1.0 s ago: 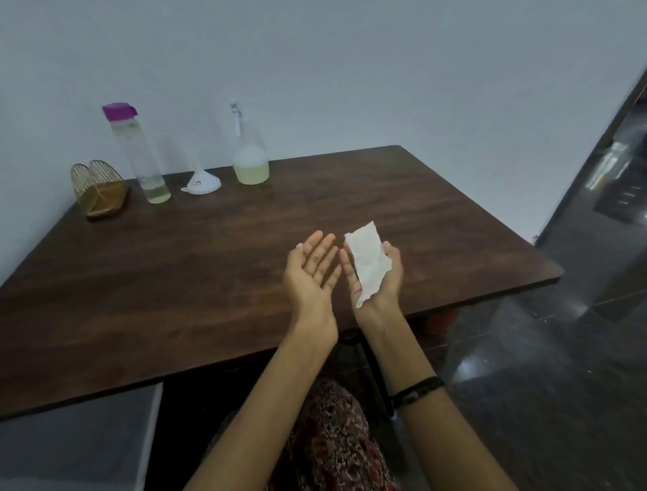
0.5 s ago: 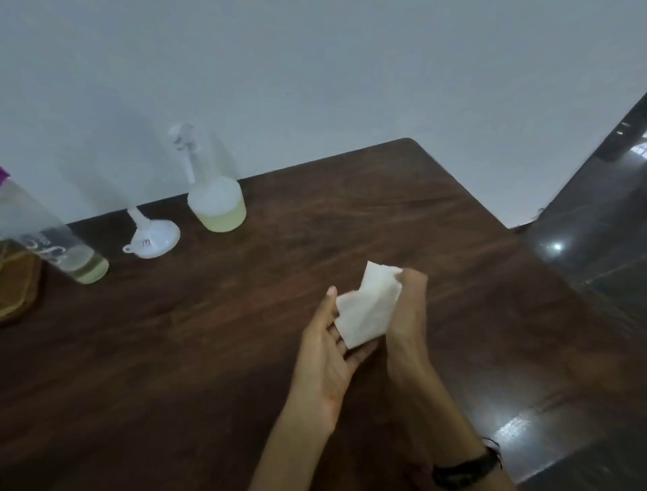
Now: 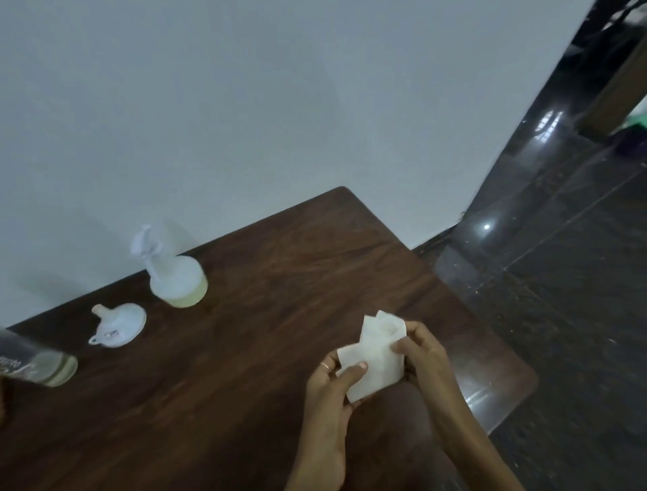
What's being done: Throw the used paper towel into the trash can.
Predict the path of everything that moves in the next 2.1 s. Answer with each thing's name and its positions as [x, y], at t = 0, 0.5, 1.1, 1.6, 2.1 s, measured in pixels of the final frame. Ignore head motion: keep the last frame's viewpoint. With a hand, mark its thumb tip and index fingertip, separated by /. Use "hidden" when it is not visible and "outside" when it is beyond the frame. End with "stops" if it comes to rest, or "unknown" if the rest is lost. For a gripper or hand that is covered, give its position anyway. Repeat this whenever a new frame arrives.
white paper towel: [373, 356] [518, 317] [578, 283] [504, 272] [433, 273]
left hand: [366, 366]/[365, 351] [511, 324]/[515, 310] [576, 287]/[575, 278] [498, 276]/[491, 275] [428, 280]/[424, 281]
right hand: [389, 345]/[381, 332] [526, 303]/[523, 288] [587, 273]/[574, 268] [513, 263]/[509, 263] [436, 263]/[436, 264]

